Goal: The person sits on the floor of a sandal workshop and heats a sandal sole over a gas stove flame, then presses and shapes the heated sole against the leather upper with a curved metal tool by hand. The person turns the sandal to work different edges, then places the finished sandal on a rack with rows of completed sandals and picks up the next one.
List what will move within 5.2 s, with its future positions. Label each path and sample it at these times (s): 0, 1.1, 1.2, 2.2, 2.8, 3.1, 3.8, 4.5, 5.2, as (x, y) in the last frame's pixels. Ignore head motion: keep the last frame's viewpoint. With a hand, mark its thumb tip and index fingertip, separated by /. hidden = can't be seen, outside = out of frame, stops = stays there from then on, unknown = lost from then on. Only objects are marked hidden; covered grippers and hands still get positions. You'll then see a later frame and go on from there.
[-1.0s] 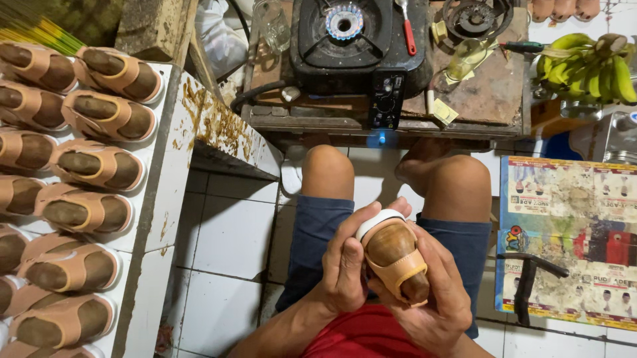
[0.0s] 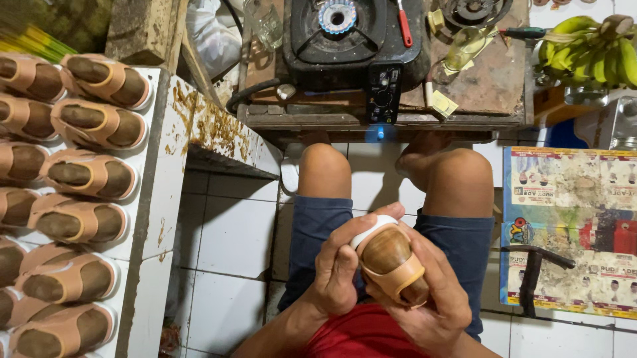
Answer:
tan sandal with white sole on a wooden last: (390, 261) (420, 285) (432, 288) (412, 316) (407, 304) (400, 261) (404, 174) (397, 237) (395, 266)
left hand: (346, 251)/(373, 221) (377, 300)/(403, 250) (388, 313)/(414, 252) (382, 282)/(404, 282) (395, 294)/(404, 264) (392, 246)/(397, 200) (415, 184)/(408, 151) (368, 218)/(381, 200) (404, 290)/(405, 238)
right hand: (369, 280)/(415, 239) (442, 306)/(450, 267) (472, 295)/(475, 247) (416, 313)/(429, 282) (421, 311)/(417, 259) (397, 309)/(397, 263) (419, 188)/(426, 164) (397, 283)/(401, 238) (426, 267)/(427, 240)

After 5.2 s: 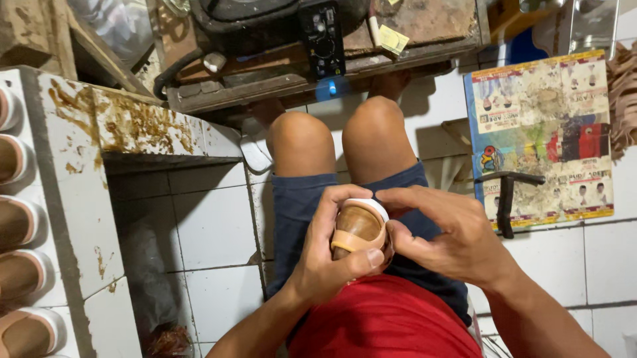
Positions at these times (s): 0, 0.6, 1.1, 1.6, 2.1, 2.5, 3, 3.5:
tan sandal with white sole on a wooden last: (359, 231) (371, 212) (412, 226) (354, 200) stops
dark metal cobbler's hammer: (507, 191) (507, 191) (507, 191) (507, 192) (467, 210) (444, 213) (450, 231) (459, 219)
left hand: (372, 255)/(366, 198) (406, 245)/(365, 177) (380, 209)/(389, 192) (328, 174)/(341, 154) (327, 170)/(341, 152) (322, 170)/(340, 151) (335, 182)/(341, 153) (332, 182)/(344, 153)
right hand: (391, 224)/(387, 196) (387, 268)/(398, 193) (422, 260)/(414, 178) (491, 188)/(507, 164) (433, 200)/(435, 176) (401, 217)/(409, 186) (408, 217)/(419, 192) (466, 185)/(423, 182)

